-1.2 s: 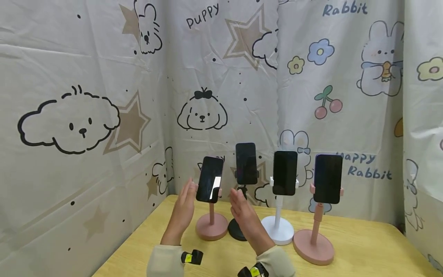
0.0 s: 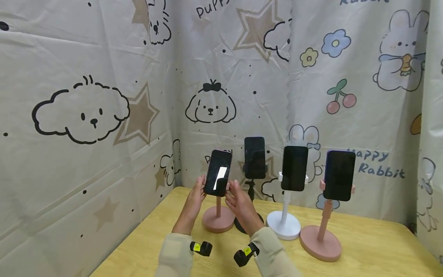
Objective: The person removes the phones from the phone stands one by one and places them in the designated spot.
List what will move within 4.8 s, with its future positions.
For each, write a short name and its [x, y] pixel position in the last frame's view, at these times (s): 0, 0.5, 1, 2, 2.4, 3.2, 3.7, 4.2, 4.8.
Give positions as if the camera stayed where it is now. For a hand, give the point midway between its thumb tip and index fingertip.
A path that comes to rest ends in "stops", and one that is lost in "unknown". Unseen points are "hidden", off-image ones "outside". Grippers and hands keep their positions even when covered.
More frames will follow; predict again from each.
smartphone with pink-purple edge: [218, 173] [218, 173] [218, 174] [222, 180] [225, 182] [233, 190] [245, 197] [260, 206] [275, 212]
pink phone stand: [219, 206] [217, 207] [217, 208] [224, 215] [227, 218] [236, 225] [243, 232] [253, 242] [271, 249]
left hand: [199, 175] [199, 175] [200, 173] [207, 176] [210, 177] [218, 190] [230, 199] [243, 208] [255, 214]
right hand: [227, 179] [228, 179] [227, 180] [232, 183] [234, 186] [241, 197] [247, 208] [260, 217] [274, 224]

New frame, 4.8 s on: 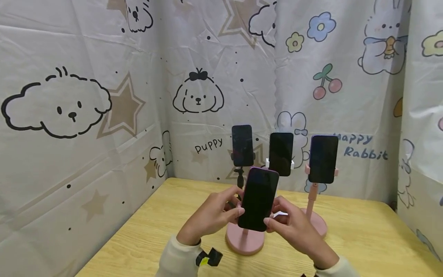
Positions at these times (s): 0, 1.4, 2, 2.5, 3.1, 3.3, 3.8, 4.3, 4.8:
smartphone with pink-purple edge: [258, 199] [271, 204] stops
pink phone stand: [245, 234] [265, 245] stops
left hand: [240, 202] [253, 207] [255, 208] [256, 208] [252, 212] [252, 212] [251, 214] stops
right hand: [259, 211] [273, 218] [276, 217] [277, 217] [272, 196] [272, 191] [268, 190] stops

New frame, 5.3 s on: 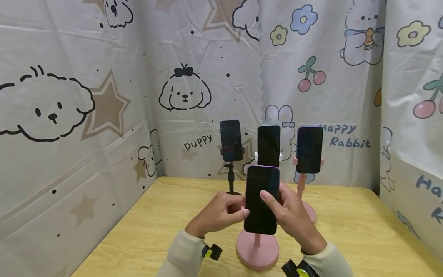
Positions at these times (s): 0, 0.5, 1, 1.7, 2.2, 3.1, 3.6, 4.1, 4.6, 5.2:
smartphone with pink-purple edge: [262, 200] [262, 201] [264, 198] [266, 196] [267, 194] [263, 196] [260, 198] [270, 194] [292, 192] [335, 222]
right hand: [255, 184] [254, 186] [257, 185] [261, 186] [262, 185] [259, 185] [257, 185] [266, 182] [287, 179] [324, 204]

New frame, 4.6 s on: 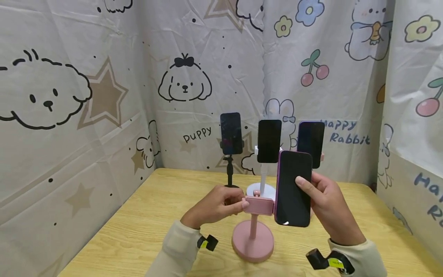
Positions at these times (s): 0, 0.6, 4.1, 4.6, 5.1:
smartphone with pink-purple edge: [293, 189] [334, 218] [384, 266] stops
left hand: [238, 204] [239, 204] [247, 204] [250, 205] [253, 203]
right hand: [287, 174] [323, 200] unknown

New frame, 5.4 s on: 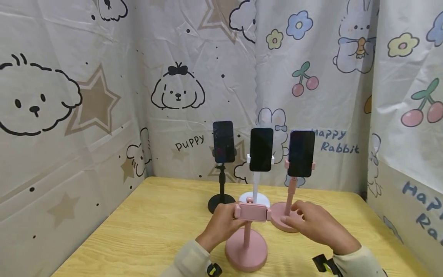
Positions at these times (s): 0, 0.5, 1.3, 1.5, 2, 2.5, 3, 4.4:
pink phone stand: [247, 232] [231, 225] [185, 210] [172, 206] [154, 204] [149, 203] stops
left hand: [245, 210] [229, 203] [183, 187] [168, 185] [147, 186] [152, 207] [182, 186] [208, 145]
right hand: [278, 214] [268, 210] [269, 210] [269, 209] [271, 209] [270, 210] [257, 203] [226, 152]

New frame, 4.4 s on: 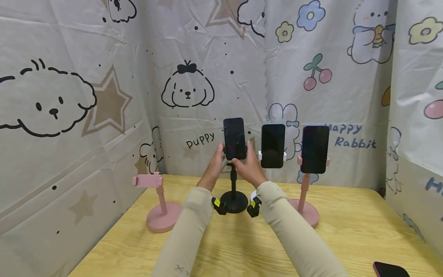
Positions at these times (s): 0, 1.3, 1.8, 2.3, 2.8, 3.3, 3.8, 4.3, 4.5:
smartphone with blue edge: [235, 138] [233, 142] [233, 147] [237, 152] [243, 158] [251, 164] [263, 170] [270, 176] [270, 178]
black phone stand: [233, 177] [231, 181] [231, 187] [234, 195] [240, 202] [246, 210] [256, 218] [262, 226] [262, 228]
left hand: [218, 142] [217, 147] [217, 153] [222, 161] [226, 164] [234, 173] [243, 180] [249, 187] [248, 189]
right hand: [236, 149] [236, 152] [238, 156] [243, 161] [251, 168] [259, 174] [271, 184] [279, 192] [279, 193]

